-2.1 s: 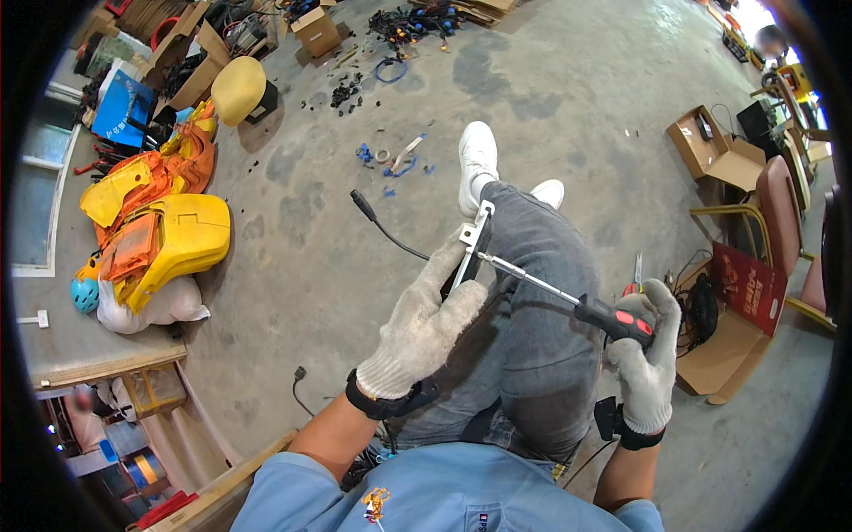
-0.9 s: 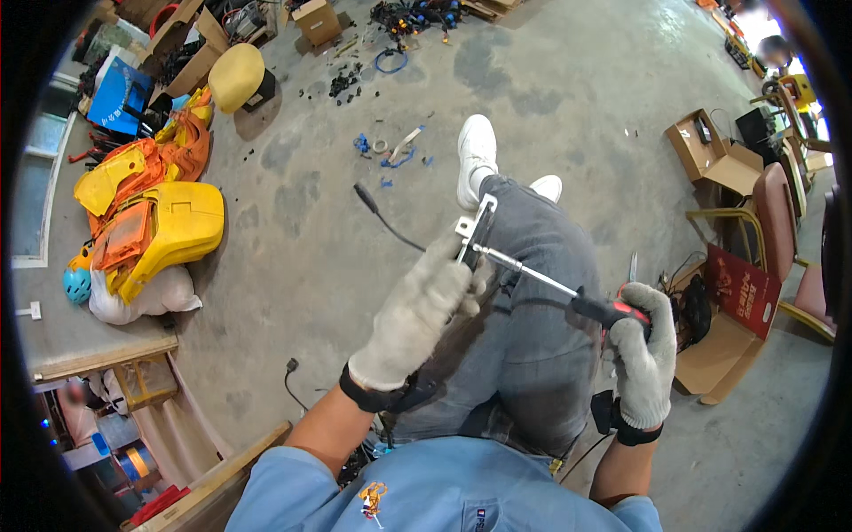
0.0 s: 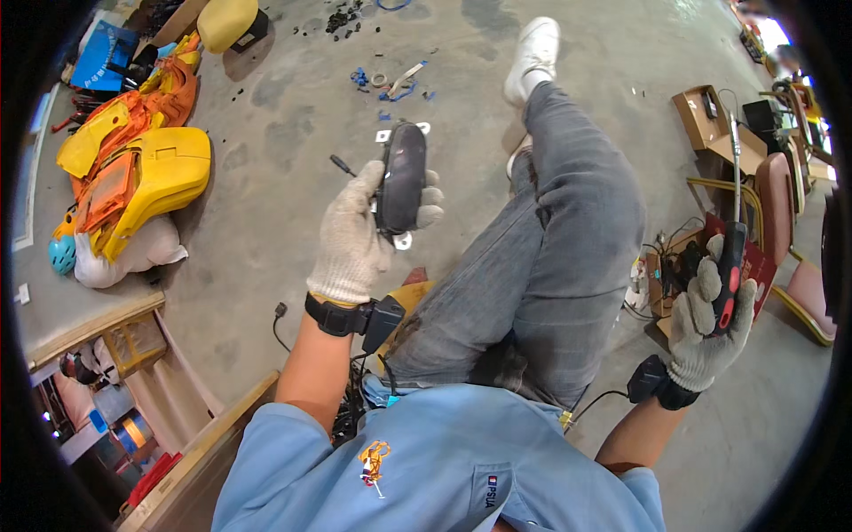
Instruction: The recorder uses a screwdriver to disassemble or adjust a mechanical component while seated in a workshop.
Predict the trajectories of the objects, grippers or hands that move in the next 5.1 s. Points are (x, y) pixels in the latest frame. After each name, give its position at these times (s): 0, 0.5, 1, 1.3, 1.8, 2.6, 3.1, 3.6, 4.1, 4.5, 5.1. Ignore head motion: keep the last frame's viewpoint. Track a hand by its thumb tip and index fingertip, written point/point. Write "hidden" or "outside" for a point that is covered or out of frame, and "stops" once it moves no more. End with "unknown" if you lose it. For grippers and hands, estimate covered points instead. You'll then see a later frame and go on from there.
black and red screwdriver: (733, 239) (714, 208) (697, 218) (651, 171) (506, 208) (479, 260) (481, 221) (496, 181) (534, 218) (550, 227) (589, 218)
black oval display unit with bracket and cable: (402, 180) (342, 193) (328, 149) (378, 146) (389, 123) (386, 131) (398, 127) (458, 163) (488, 195) (508, 218) (509, 201)
left hand: (368, 164)/(414, 161) (308, 182)/(352, 171) (291, 133)/(341, 116) (346, 127)/(391, 129) (373, 108)/(396, 112) (365, 109)/(383, 143) (372, 111)/(395, 126) (472, 179)/(458, 161) (498, 209)/(500, 202) (510, 230)/(517, 218) (487, 194)/(517, 184)
right hand: (747, 285)/(717, 235) (739, 214)/(699, 177) (716, 211)/(693, 185) (658, 141)/(645, 139) (494, 204)/(492, 210) (462, 258)/(469, 268) (465, 217)/(467, 224) (473, 190)/(478, 196) (500, 234)/(504, 235) (513, 245)/(510, 245) (530, 238)/(531, 230)

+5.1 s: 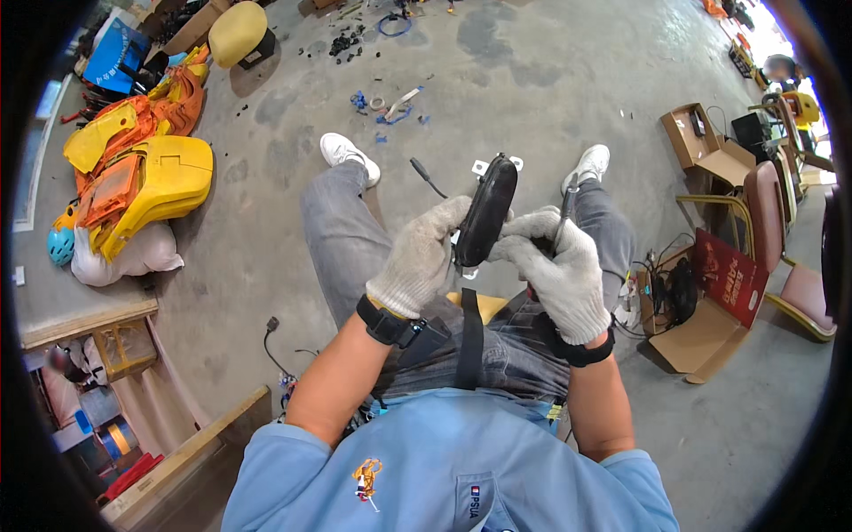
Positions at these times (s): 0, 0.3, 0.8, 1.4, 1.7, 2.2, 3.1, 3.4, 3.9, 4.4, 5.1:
black and red screwdriver: (563, 226) (539, 241) (540, 238) (526, 248) (527, 249) (544, 245) (545, 244) (540, 261) (534, 260) (545, 263) (559, 222)
black oval display unit with bracket and cable: (487, 213) (490, 222) (487, 219) (489, 225) (498, 225) (504, 232) (505, 230) (509, 236) (505, 237) (487, 232) (450, 200)
left hand: (467, 206)/(496, 198) (468, 212)/(495, 194) (474, 220)/(496, 199) (483, 219)/(496, 196) (491, 225)/(502, 199) (493, 227)/(508, 205) (500, 227)/(507, 204) (504, 231)/(518, 210) (495, 228)/(509, 210) (471, 216)/(497, 207) (425, 185)/(455, 179)
right hand: (507, 246)/(508, 240) (490, 258)/(493, 243) (491, 258)/(492, 239) (496, 258)/(496, 241) (499, 262)/(502, 246) (499, 265)/(510, 256) (505, 263)/(512, 255) (500, 262)/(513, 247) (499, 259)/(506, 247) (534, 245)/(534, 226) (557, 267)/(577, 207)

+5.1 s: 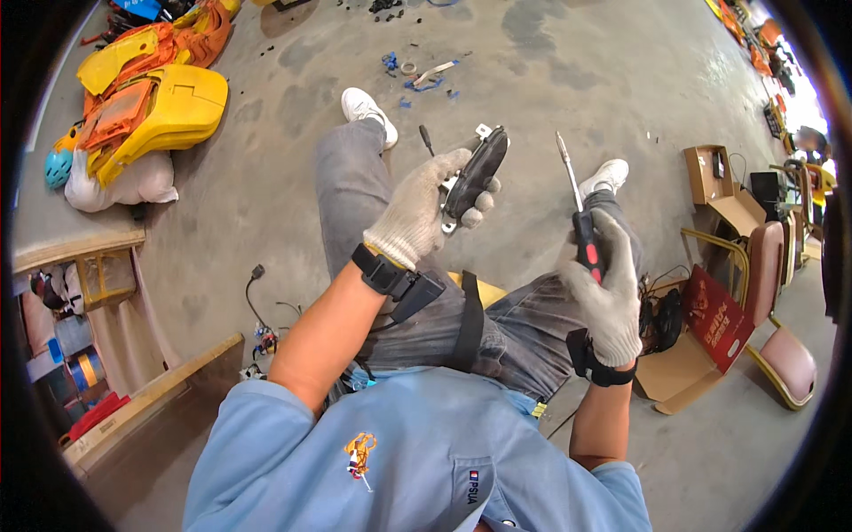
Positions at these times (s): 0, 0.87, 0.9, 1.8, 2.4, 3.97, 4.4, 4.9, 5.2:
black and red screwdriver: (582, 219) (561, 249) (561, 248) (560, 246) (560, 241) (559, 235) (557, 236) stops
left hand: (454, 153)/(484, 154) (458, 146)/(483, 144) (458, 146)/(484, 144) (460, 145)/(484, 154) (459, 149)/(473, 139) stops
right hand: (572, 263)/(601, 208) (583, 298)/(592, 260) (582, 298)/(591, 260) (586, 297)/(593, 258) (599, 278)/(618, 235) (605, 257)/(614, 227) (608, 254)/(612, 231) (594, 267)/(599, 238) (594, 264)/(602, 236)

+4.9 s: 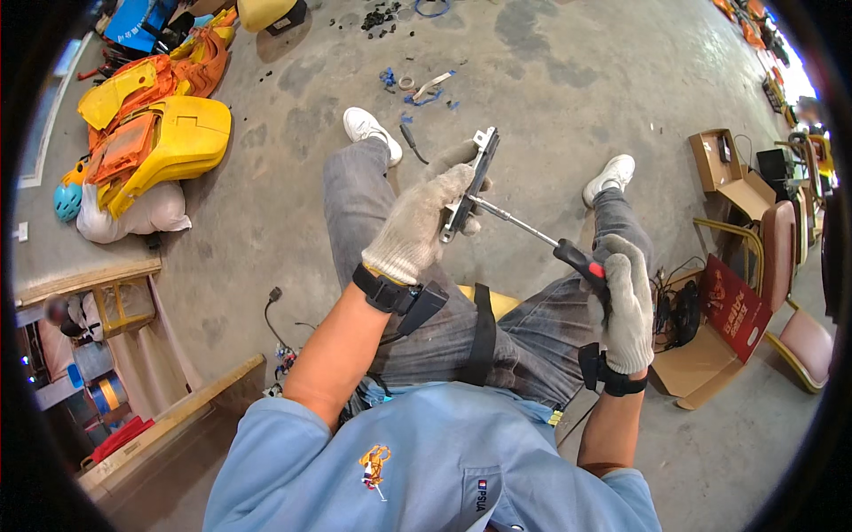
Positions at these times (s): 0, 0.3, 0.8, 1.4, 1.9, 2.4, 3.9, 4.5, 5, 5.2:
black and red screwdriver: (562, 249) (562, 248) (565, 248) (566, 245) (563, 248) (565, 249) (594, 239) stops
black oval display unit with bracket and cable: (471, 184) (471, 185) (475, 185) (474, 185) (473, 187) (476, 187) (470, 181) (478, 186) (484, 192) (491, 195)
left hand: (461, 167)/(474, 151) (462, 170)/(473, 153) (465, 170)/(477, 154) (466, 168)/(476, 154) (464, 170)/(477, 156) (466, 170)/(477, 155) (441, 153)/(491, 161) (435, 148)/(500, 162) (475, 184)/(505, 174) (491, 210)/(507, 178)
right hand: (604, 275)/(608, 244) (604, 272)/(612, 242) (604, 270)/(608, 245) (628, 256)/(625, 235) (606, 269)/(608, 242) (612, 259)/(617, 235) (608, 232)/(593, 237) (607, 232)/(590, 238) (607, 232)/(581, 237) (608, 233)/(583, 237)

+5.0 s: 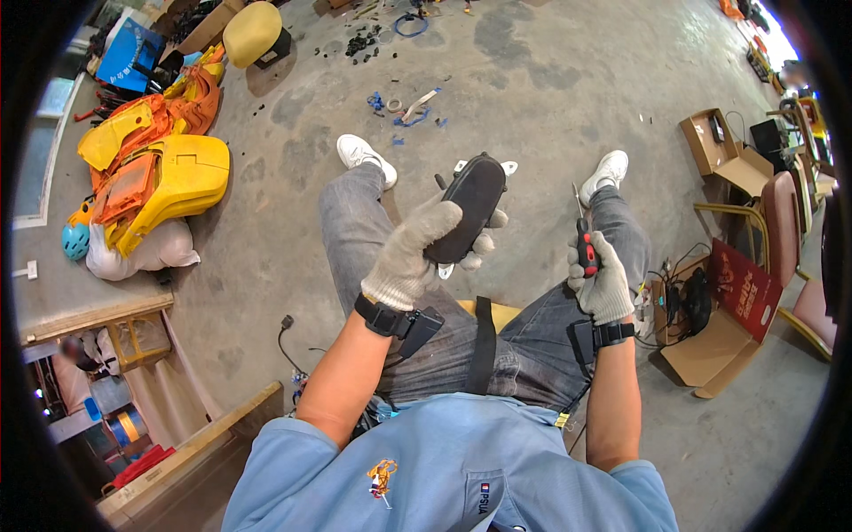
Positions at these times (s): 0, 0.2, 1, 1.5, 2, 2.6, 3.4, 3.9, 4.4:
black and red screwdriver: (583, 235) (585, 235) (590, 191) (601, 187) (586, 200) (554, 161) (530, 183) (531, 180) (553, 168)
black oval display unit with bracket and cable: (465, 210) (471, 213) (508, 236) (508, 256) (466, 285) (342, 269) (277, 415) (320, 453) (335, 462)
left hand: (452, 205)/(486, 190) (471, 228)/(488, 193) (527, 265)/(544, 211) (516, 287)/(540, 252) (493, 292)/(511, 264) (407, 257)/(411, 224) (279, 406)/(288, 408) (327, 444)/(327, 442) (366, 468)/(359, 468)
right hand: (601, 232)/(576, 240) (602, 233)/(578, 240) (548, 220)/(569, 174) (569, 201)/(566, 189) (549, 214)/(542, 203) (527, 170)/(518, 164) (514, 166)/(513, 171) (514, 163)/(514, 170) (525, 150)/(520, 157)

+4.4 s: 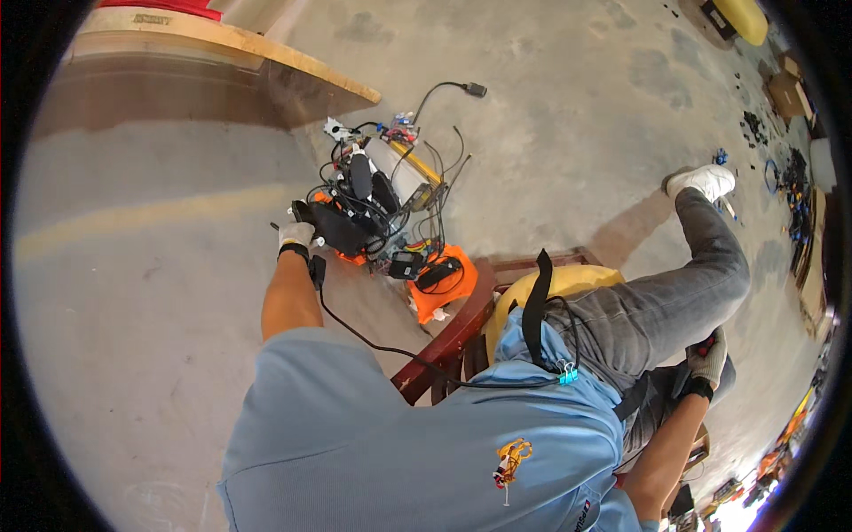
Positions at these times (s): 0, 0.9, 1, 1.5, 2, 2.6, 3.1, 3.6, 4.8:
black and red screwdriver: (706, 344) hidden hidden hidden (715, 360) (729, 362) (723, 374) (708, 366) (715, 339)
black oval display unit with bracket and cable: (304, 214) (314, 224) (316, 223) (301, 225) (312, 233) stops
black oval display unit with bracket and cable: (359, 176) (359, 176) (359, 176) (359, 176) (345, 162) (354, 161) (355, 158) hidden (327, 142)
left hand: (311, 246)/(305, 239) (324, 239)/(318, 241) (330, 236)/(329, 241) (332, 208)/(335, 211) (356, 176)/(337, 180) (367, 182)/(342, 182) (367, 170)/(359, 170) (323, 184)/(315, 173) (310, 160)/(303, 160)
right hand: (716, 320)/(709, 315) (698, 327)/(702, 316) (712, 319)/(706, 311) (715, 317)/(705, 311) (727, 340)/(721, 338) (734, 338)/(728, 338) (723, 358)/(723, 347) (714, 340)/(708, 348) (725, 332)/(721, 330)

